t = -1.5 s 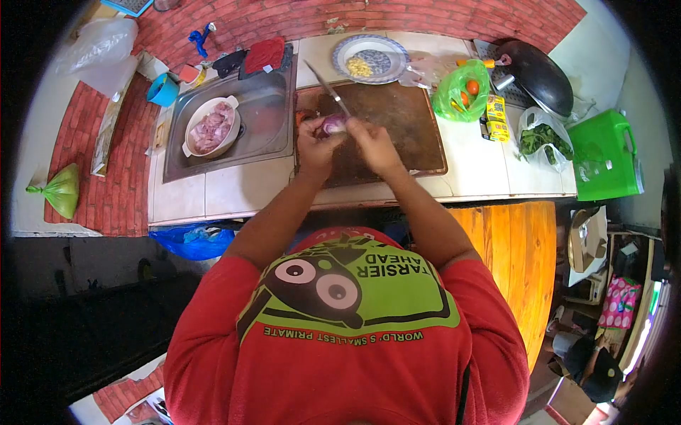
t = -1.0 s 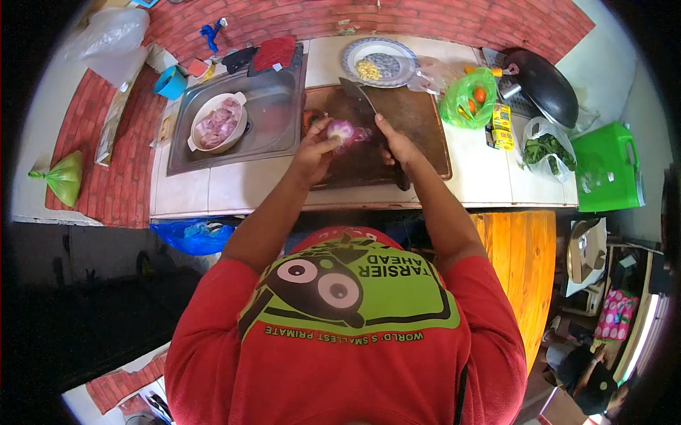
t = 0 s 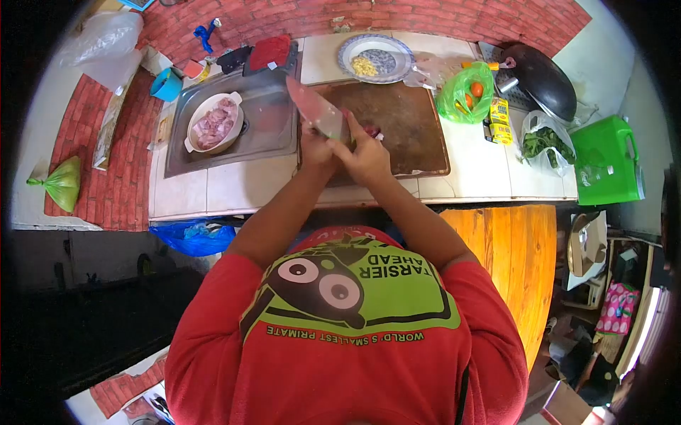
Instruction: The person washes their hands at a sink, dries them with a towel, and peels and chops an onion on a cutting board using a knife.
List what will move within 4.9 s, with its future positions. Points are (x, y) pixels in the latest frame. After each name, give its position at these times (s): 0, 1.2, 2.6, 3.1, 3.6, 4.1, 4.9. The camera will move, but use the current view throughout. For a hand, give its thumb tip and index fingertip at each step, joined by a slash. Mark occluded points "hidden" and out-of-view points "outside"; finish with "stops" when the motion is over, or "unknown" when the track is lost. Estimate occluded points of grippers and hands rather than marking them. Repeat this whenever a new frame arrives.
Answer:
large kitchen knife with black handle: (325, 117) (326, 123) (332, 105) (370, 115) (343, 121) (371, 113) (371, 115)
red onion: (342, 115) (334, 122) (335, 127) (338, 131) stops
left hand: (334, 130)/(329, 109) (335, 125)/(334, 115) (351, 131)/(335, 117) (338, 139)/(339, 118) (346, 140)/(342, 121) (339, 137)/(341, 117) (330, 128)/(342, 117)
right hand: (330, 145)/(354, 114) (341, 145)/(359, 115) (347, 131)/(351, 120) (387, 116)/(362, 135) (351, 140)/(356, 127) (391, 109)/(363, 136) (387, 108)/(366, 130)

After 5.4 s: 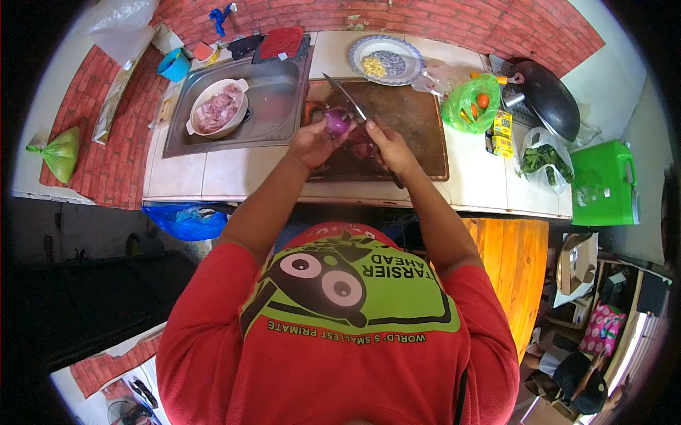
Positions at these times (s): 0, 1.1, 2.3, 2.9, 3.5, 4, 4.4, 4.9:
large kitchen knife with black handle: (358, 110) (327, 144) (341, 87) (371, 98) (380, 109) (389, 115) (382, 121) (411, 125)
red onion: (337, 121) (342, 114) hidden (348, 105) (357, 122) (354, 120) (331, 138) (328, 140)
left hand: (326, 117)/(341, 110) (332, 108)/(352, 105) (348, 104)/(342, 87) (349, 106)/(346, 89) (350, 107)/(361, 103) (349, 112)/(349, 101) (326, 124)/(326, 120) (340, 146)/(331, 132)
right hand: (363, 127)/(363, 136) (337, 167)/(362, 113) (339, 123)/(358, 97) (388, 106)/(359, 124) (395, 122)/(372, 127) (417, 109)/(376, 120) (398, 104)/(375, 127) (408, 135)/(423, 126)

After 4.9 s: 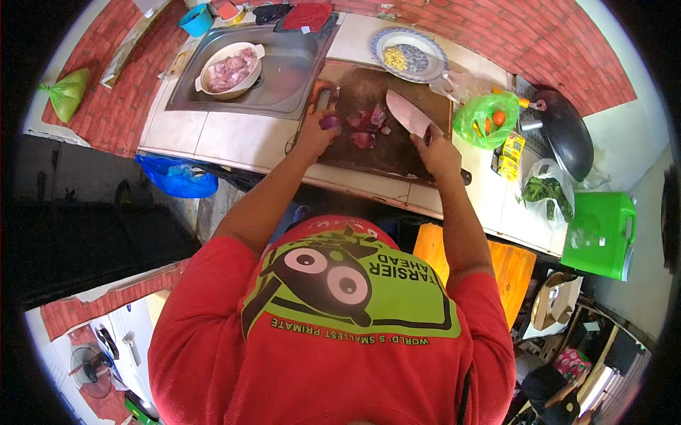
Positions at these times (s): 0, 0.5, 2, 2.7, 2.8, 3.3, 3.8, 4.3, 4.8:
red onion: (330, 122) (329, 126) (348, 125) stops
red onion peels: (367, 126) (355, 118) (347, 74) (106, 162) (127, 166) hidden hidden hidden hidden
blue plastic bag: (178, 176) (178, 176) (178, 176) (163, 172) (171, 172) (163, 178) (158, 170) (172, 171) (172, 171)
left hand: (341, 131)/(335, 114) (338, 126)/(332, 118) (337, 116)/(342, 108) (176, 169)/(170, 168) (184, 175)/(176, 173) (170, 190)/(170, 185) (166, 183)/(168, 182) (149, 164)/(147, 162) (352, 129)/(345, 108)
right hand: (413, 134)/(432, 128) (349, 143)/(374, 107) (376, 74)/(372, 76) (152, 158)/(153, 163) (165, 167)/(167, 171) (158, 170)/(161, 175) (161, 169)/(164, 168) (223, 114)/(226, 115) (427, 166)/(438, 153)

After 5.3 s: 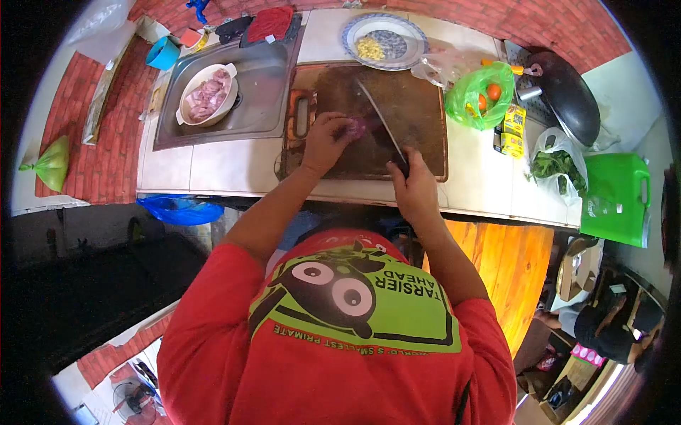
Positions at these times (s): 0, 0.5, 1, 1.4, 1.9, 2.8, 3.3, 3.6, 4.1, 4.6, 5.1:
large kitchen knife with black handle: (387, 130) (373, 128) (366, 123) (365, 121) (357, 110) (372, 134) (372, 136) (371, 134) (369, 139) (366, 142) (361, 143)
red onion: (354, 129) (357, 123) (351, 126) (351, 127) (348, 128) (350, 137) (348, 135) (347, 134) (345, 133) (343, 141) (346, 140)
left hand: (353, 136)/(350, 121) (354, 129)/(352, 119) (356, 129)/(352, 120) (352, 129)/(350, 121) (353, 130)/(352, 123) (349, 143)/(354, 131) (350, 140)/(354, 129) (346, 142)/(349, 129) (346, 140)/(346, 127) (332, 141)/(342, 132) (335, 138)/(344, 134)
right hand: (394, 163)/(405, 150) (381, 164)/(395, 152) (373, 153)/(387, 149) (369, 151)/(384, 146) (361, 137)/(373, 137) (380, 166)/(390, 162) (383, 169)/(388, 166) (380, 167)/(383, 164) (381, 165)/(384, 165) (379, 172)/(383, 169) (376, 173)/(381, 172)

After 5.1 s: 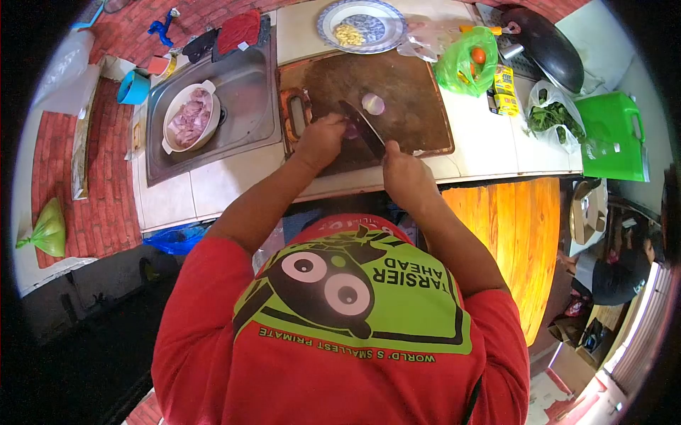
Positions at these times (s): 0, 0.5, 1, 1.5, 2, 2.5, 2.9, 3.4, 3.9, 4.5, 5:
large kitchen knife with black handle: (366, 131) (362, 126) (361, 126) (358, 128) (358, 123) (350, 114) (343, 108) (344, 107) (341, 105) (336, 112) (339, 116)
right hand: (391, 158)/(395, 156) (381, 150)/(389, 149) (379, 150)/(387, 147) (378, 152)/(384, 149) (376, 146)/(385, 142) (367, 137)/(377, 132) (357, 129)/(367, 125) (359, 127)/(372, 125) (353, 127)/(364, 123) (348, 136)/(357, 132) (352, 137)/(364, 129)

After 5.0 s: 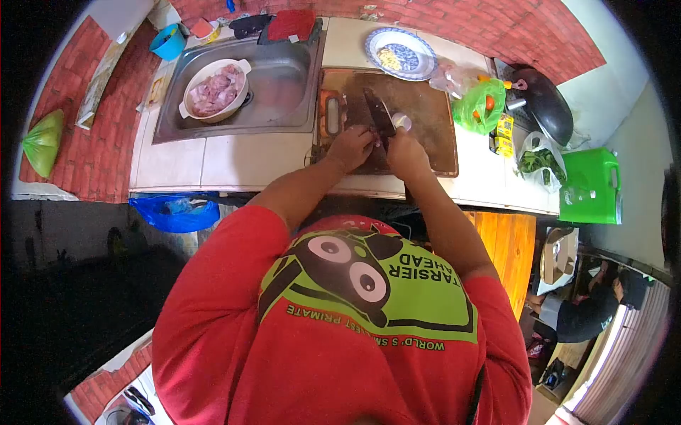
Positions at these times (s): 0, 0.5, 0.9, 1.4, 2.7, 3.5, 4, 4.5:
large kitchen knife with black handle: (382, 120) (380, 122) (383, 121) (378, 120) (397, 133) (391, 128) (382, 125) (390, 124)
left hand: (372, 145)/(373, 137) (371, 144)/(372, 137) (369, 145)/(371, 137) (368, 143)/(369, 136) (374, 137)/(372, 122) (374, 131)/(376, 124) (367, 136)/(371, 129) (374, 131)/(376, 126)
right hand: (390, 139)/(398, 136) (387, 140)/(395, 139) (391, 141)/(400, 137) (386, 139)/(394, 138) (408, 158)/(413, 155) (403, 151)/(409, 150) (385, 152)/(387, 147) (399, 149)/(405, 146)

